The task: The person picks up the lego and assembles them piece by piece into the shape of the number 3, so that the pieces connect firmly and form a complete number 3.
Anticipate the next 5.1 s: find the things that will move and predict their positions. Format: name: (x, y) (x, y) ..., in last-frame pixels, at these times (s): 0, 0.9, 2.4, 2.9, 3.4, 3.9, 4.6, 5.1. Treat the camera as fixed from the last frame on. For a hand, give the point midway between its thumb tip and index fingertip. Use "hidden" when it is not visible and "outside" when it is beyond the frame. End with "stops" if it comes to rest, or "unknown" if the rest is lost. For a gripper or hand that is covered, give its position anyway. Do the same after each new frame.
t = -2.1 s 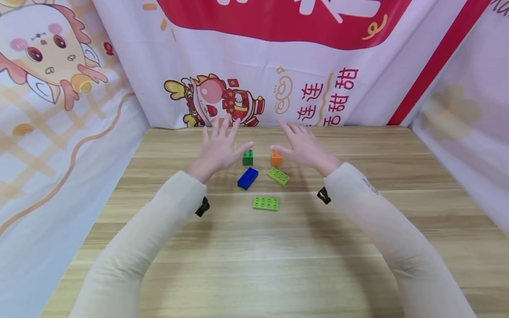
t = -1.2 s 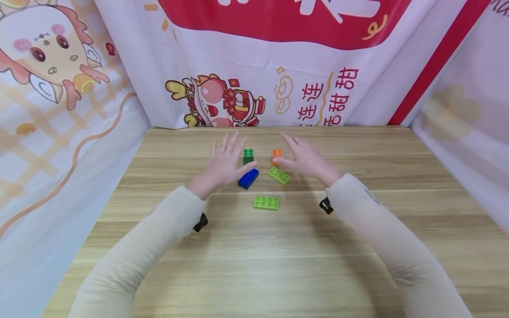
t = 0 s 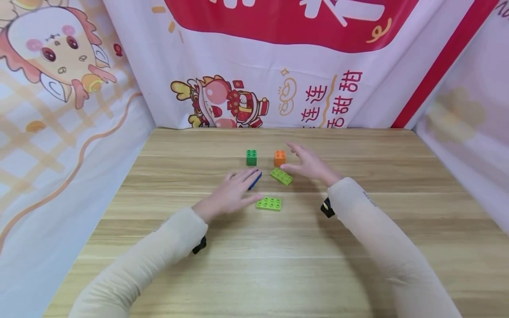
orange square lego brick: (280, 158) (280, 158) (280, 158) (278, 158) (278, 158) (276, 162) (274, 175) (275, 188)
left hand: (258, 182) (260, 196) (257, 205) stops
right hand: (280, 154) (279, 154) (276, 156) (276, 155) (276, 155) (274, 159) (273, 171) (272, 184)

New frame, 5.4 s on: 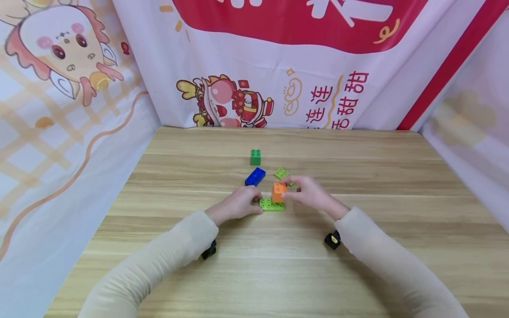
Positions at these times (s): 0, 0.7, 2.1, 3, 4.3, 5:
right hand: (276, 188) (275, 193) (274, 197) (274, 198) (280, 178) (285, 171)

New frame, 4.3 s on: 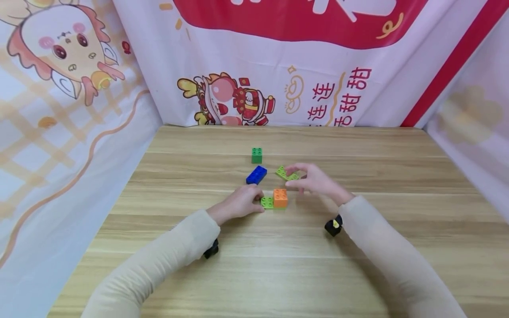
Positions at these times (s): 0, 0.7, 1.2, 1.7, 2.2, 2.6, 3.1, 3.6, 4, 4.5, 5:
lime green flat lego plate: (287, 175) (287, 175) (287, 175) (287, 175) (287, 175) (287, 174) (285, 174) (278, 181) (275, 189) (273, 192) (273, 192)
right hand: (281, 177) (286, 169) (286, 171) (286, 175) (288, 178) (288, 177) (286, 177) (280, 184) (277, 190) stops

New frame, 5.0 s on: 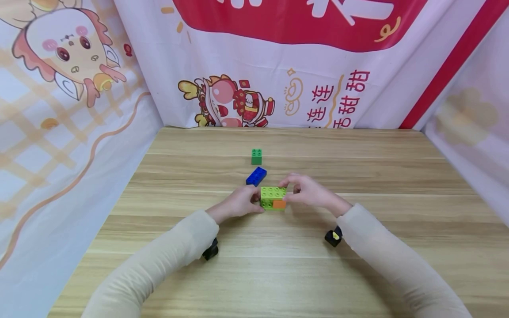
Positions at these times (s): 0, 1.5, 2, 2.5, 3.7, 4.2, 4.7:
left hand: (260, 206) (260, 205) (261, 205) (260, 206) (260, 207) (258, 198) (256, 184)

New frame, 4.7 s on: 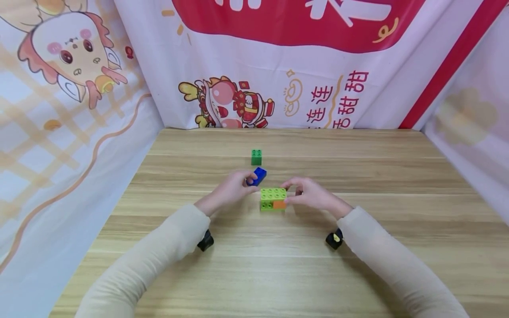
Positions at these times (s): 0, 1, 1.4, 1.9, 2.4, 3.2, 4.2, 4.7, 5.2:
left hand: (255, 184) (251, 167) (249, 159) (248, 154) stops

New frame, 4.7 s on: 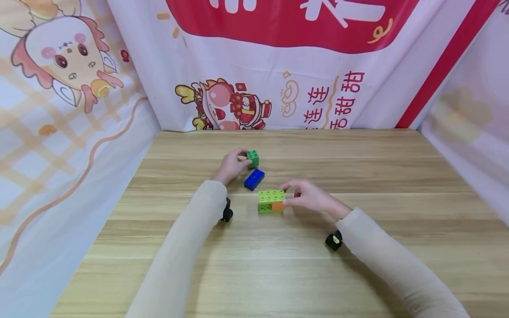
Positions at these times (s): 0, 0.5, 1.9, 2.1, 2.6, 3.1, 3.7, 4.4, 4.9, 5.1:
dark green square lego brick: (253, 159) (254, 158) (269, 166) (270, 169) (274, 177) (277, 182) (278, 186) stops
left hand: (247, 156) (248, 155) (261, 163) (263, 166) (267, 173) (270, 179) (271, 183) stops

